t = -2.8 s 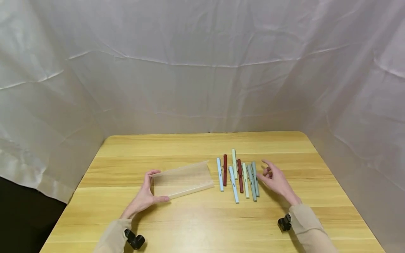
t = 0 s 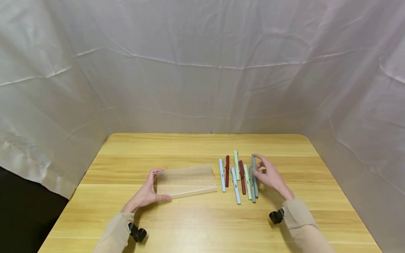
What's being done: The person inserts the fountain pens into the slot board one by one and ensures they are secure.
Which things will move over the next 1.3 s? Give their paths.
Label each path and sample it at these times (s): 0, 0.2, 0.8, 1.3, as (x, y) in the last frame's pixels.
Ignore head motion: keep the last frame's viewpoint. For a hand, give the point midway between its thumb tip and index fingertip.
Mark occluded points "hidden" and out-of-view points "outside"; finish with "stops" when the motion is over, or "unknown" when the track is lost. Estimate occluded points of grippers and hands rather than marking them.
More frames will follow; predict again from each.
gray-green fountain pen: (255, 176) (252, 174) (242, 171) (229, 168)
right hand: (253, 163) (251, 161) (242, 159) (231, 157)

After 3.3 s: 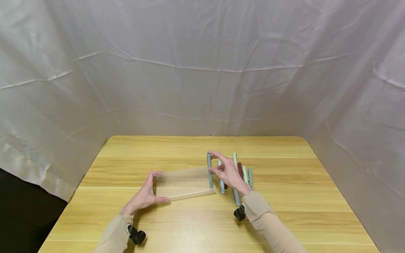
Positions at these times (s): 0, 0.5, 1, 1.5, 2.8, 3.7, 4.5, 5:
gray-green fountain pen: (251, 180) (251, 180) (251, 180) (251, 180) (251, 180) (251, 180) (249, 188) (249, 189)
right hand: (210, 160) (209, 162) (209, 162) (210, 163) (237, 167) (252, 172) (250, 173) (249, 174)

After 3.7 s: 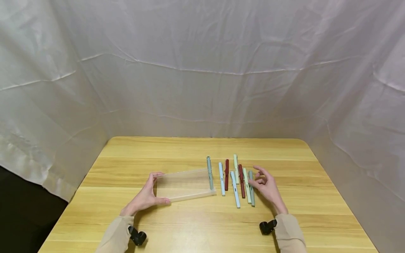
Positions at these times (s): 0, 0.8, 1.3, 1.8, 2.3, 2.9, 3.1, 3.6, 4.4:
gray-green fountain pen: (252, 188) (252, 189) (252, 189) (252, 189) (253, 188) (255, 184) (254, 185) (250, 183) (238, 179)
right hand: (253, 174) (250, 175) (250, 176) (250, 176) (252, 175) (252, 172) (251, 172) (246, 169) (232, 164)

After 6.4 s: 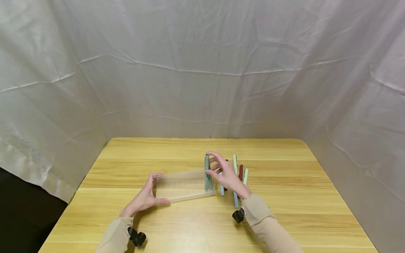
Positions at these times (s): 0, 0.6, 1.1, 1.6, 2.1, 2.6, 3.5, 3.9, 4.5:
right hand: (207, 163) (204, 167) (203, 169) (203, 168) (202, 167) (203, 166) (219, 167) (235, 168) (247, 170)

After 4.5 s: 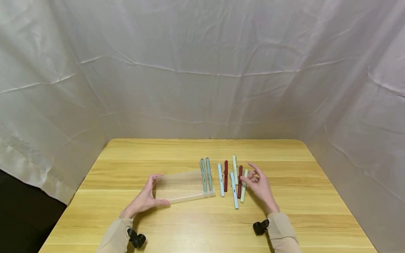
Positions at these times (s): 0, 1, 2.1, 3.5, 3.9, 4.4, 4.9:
pale mint fountain pen: (244, 187) (245, 188) (245, 187) (243, 181) (240, 177) (231, 176) (224, 174)
right hand: (246, 170) (245, 174) (246, 176) (246, 169) (243, 165) (234, 164) (225, 164)

